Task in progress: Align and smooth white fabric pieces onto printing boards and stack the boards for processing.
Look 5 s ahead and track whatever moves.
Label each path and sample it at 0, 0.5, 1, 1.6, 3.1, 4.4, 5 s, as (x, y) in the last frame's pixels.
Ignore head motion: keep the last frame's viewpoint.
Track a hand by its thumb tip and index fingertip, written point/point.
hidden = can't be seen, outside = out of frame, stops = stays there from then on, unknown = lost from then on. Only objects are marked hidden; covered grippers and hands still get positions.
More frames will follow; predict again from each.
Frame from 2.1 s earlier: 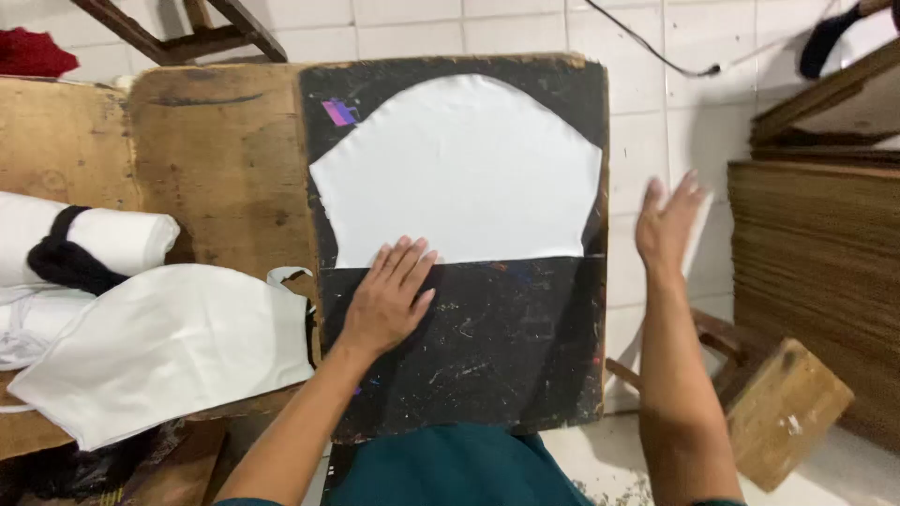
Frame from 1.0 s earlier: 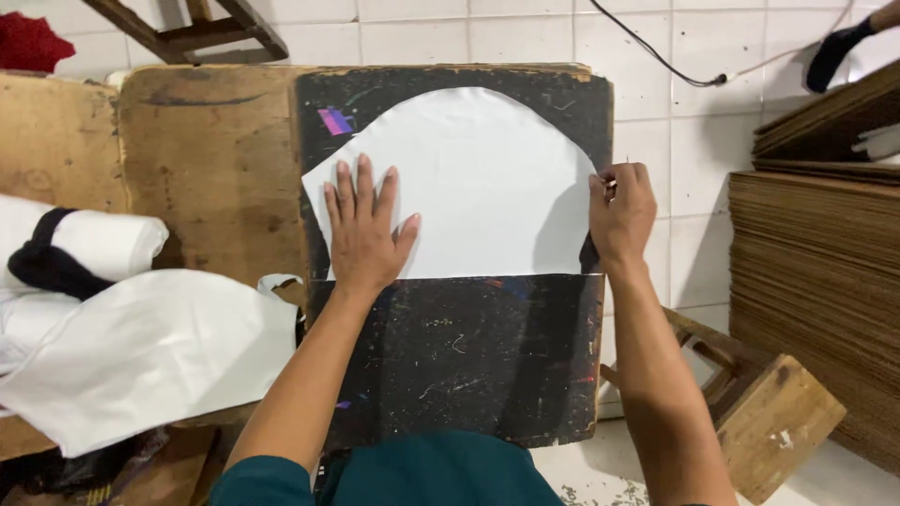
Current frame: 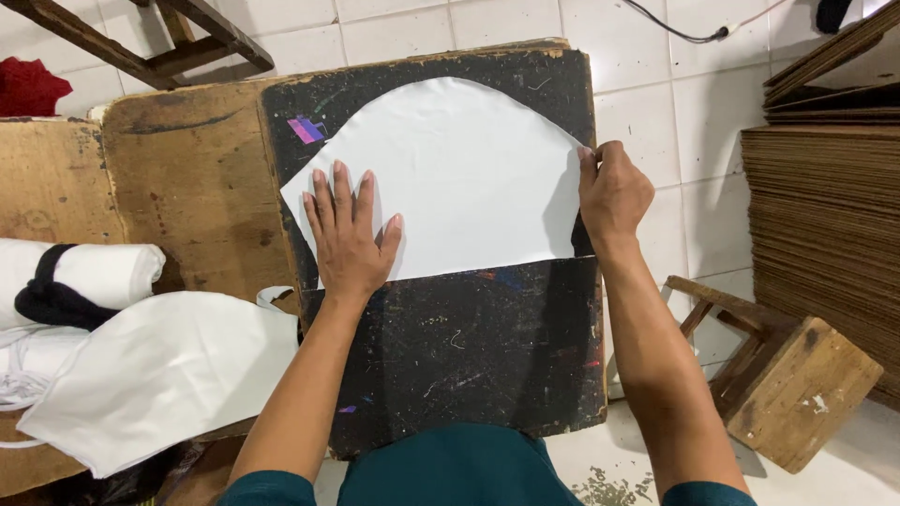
black printing board with white and yellow lettering: hidden hidden hidden hidden (565, 278) (616, 290) outside
left hand: (397, 217)/(368, 174) (399, 217)/(369, 175) (411, 210)/(380, 158) (363, 231)/(305, 194) (592, 306)/(598, 255) (604, 309)/(615, 263) (638, 433)/(641, 359)
right hand: (587, 151)/(601, 157) (591, 146)/(612, 148) (481, 180)/(488, 129) (554, 187)/(586, 139) (564, 314)/(557, 305) (639, 318)/(633, 317) outside

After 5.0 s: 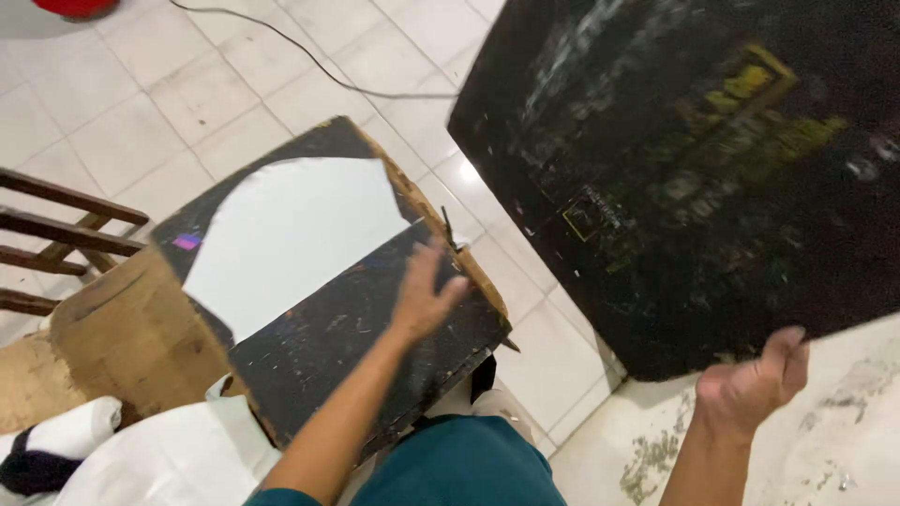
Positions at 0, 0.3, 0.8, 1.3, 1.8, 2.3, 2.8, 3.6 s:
black printing board with white and yellow lettering: (703, 155) (531, 175) (343, 275) (331, 291) (326, 289) (326, 294) (338, 289) (339, 297)
left hand: (460, 279)/(436, 235) (376, 322)/(378, 308) (271, 405)/(260, 396) (278, 413)/(251, 408) (281, 415)/(247, 411) (284, 421)/(250, 416) (277, 407)/(244, 411) (290, 417)/(251, 413)
right hand: (787, 324)/(774, 327) (710, 361)/(704, 306) (492, 266)/(496, 276) (478, 272)/(486, 286) (477, 275)/(483, 269) (470, 295)/(481, 278) (476, 280)/(486, 271) (469, 271)/(479, 271)

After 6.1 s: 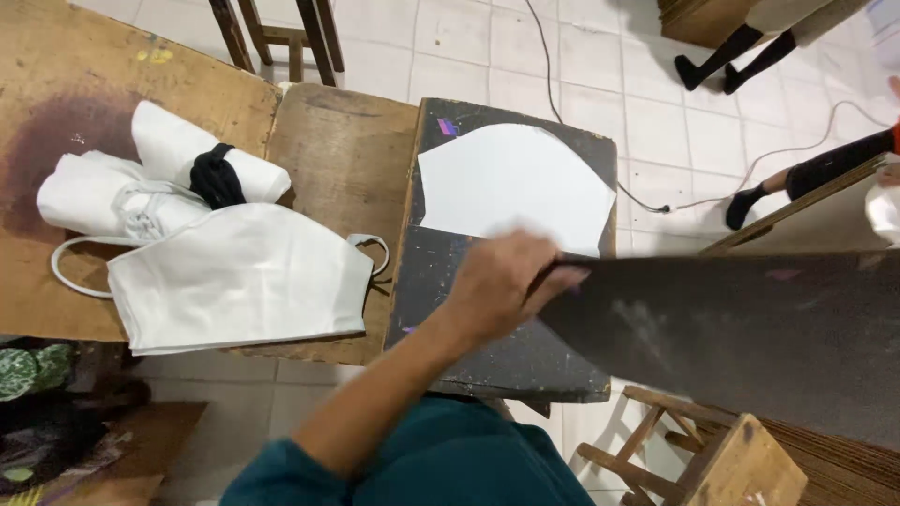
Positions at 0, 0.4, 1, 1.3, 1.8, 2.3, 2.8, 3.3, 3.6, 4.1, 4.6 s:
black printing board with white and yellow lettering: (745, 330) (697, 266) (529, 244) (527, 243) (523, 241) (516, 240) (516, 240) (519, 234) (524, 235) (532, 227) (528, 237)
left hand: (589, 287)/(564, 260) (493, 309)/(492, 325) (406, 317)/(406, 344) (406, 323)/(409, 332) (413, 331)/(401, 311) (408, 328)/(385, 308) (423, 272)/(396, 259) (430, 260)/(406, 249) (550, 225)/(547, 186) (556, 127)/(545, 111) (545, 229)/(538, 189)

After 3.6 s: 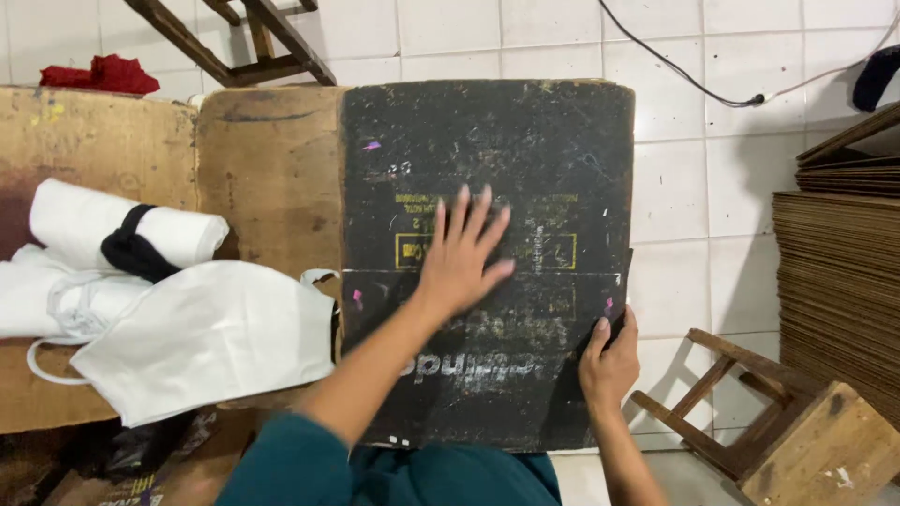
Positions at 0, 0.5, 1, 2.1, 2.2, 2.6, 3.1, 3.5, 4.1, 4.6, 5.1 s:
black printing board with white and yellow lettering: (487, 264) (474, 267) (486, 263) (495, 247) (503, 243) (520, 240) (531, 240) (529, 241) (526, 245) (521, 245) (515, 236)
left hand: (509, 260)/(502, 205) (513, 105)/(496, 82) (507, 261)/(492, 209) (370, 432)/(338, 403) (370, 430)/(340, 401) (304, 398)/(295, 387) (303, 382)/(294, 378) (304, 382)/(300, 372) (303, 374)/(297, 376) (296, 373)/(292, 376) (265, 346)/(270, 341)
right hand: (606, 322)/(628, 307) (611, 319)/(630, 305) (612, 324)/(637, 303) (601, 381)/(617, 362) (602, 382)/(617, 364) (619, 357)/(617, 369) (623, 352)/(628, 376) (623, 353)/(626, 367) (618, 359)/(625, 359) (616, 361)/(614, 364) (621, 356)/(621, 355)

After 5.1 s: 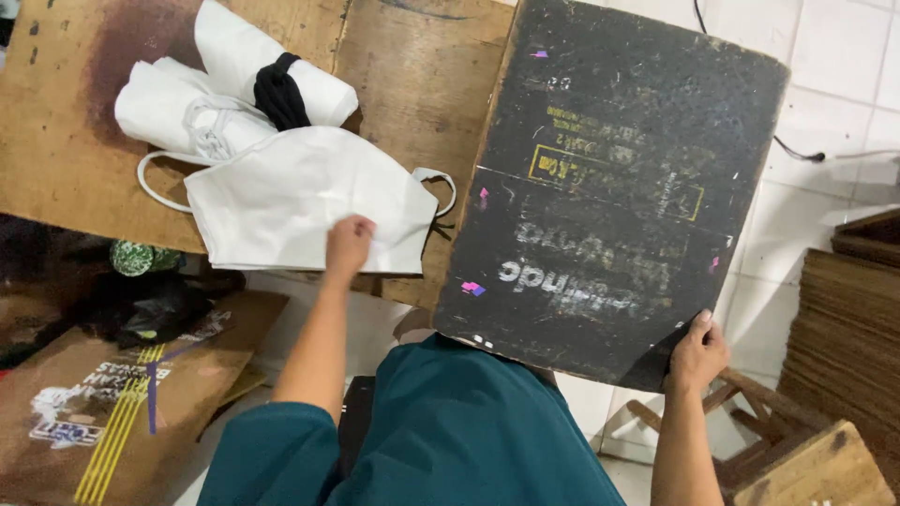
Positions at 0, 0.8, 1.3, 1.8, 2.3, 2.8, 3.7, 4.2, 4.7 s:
white fabric sleeve piece: (309, 201) (513, 399) (560, 395) (670, 205) (701, 39) (638, 104) (632, 114) stops
left hand: (364, 226)/(367, 224) (527, 415)/(546, 394) (540, 378)/(539, 367) (539, 123)/(523, 134) (562, 49)/(565, 67) (541, 72)/(511, 47) (516, 51)/(510, 54) (518, 127)/(511, 109) (517, 138)/(515, 131)
right hand: (707, 315)/(700, 318) (607, 478)/(584, 345) (695, 473)/(663, 453) (879, 213)/(868, 219) (846, 134)/(833, 133) (763, 134)/(793, 120) (761, 126)/(766, 123) (718, 197)/(727, 201) (724, 205)/(733, 200)

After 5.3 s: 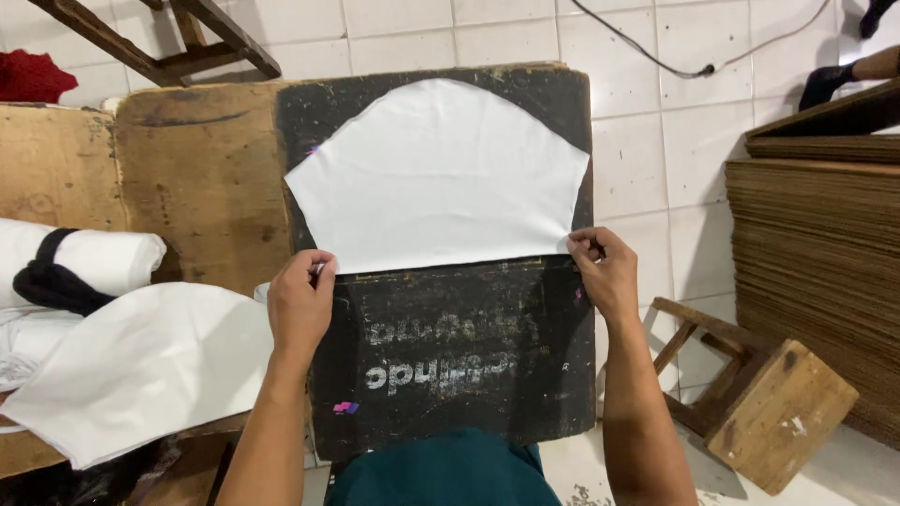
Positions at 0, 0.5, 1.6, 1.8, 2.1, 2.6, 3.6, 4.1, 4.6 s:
left hand: (330, 266)/(331, 260) (328, 268)/(326, 264) (327, 277)/(323, 274) (350, 258)/(342, 244) (458, 288)/(457, 238) (445, 318)/(452, 271) (395, 190)/(364, 142) (390, 161)/(381, 111) (373, 213)/(341, 168)
right hand: (572, 247)/(571, 238) (570, 256)/(581, 251) (566, 263)/(581, 255) (562, 256)/(568, 241) (459, 267)/(459, 220) (523, 234)/(548, 190) (488, 223)/(495, 175) (397, 149)/(383, 90) (508, 209)/(539, 161)

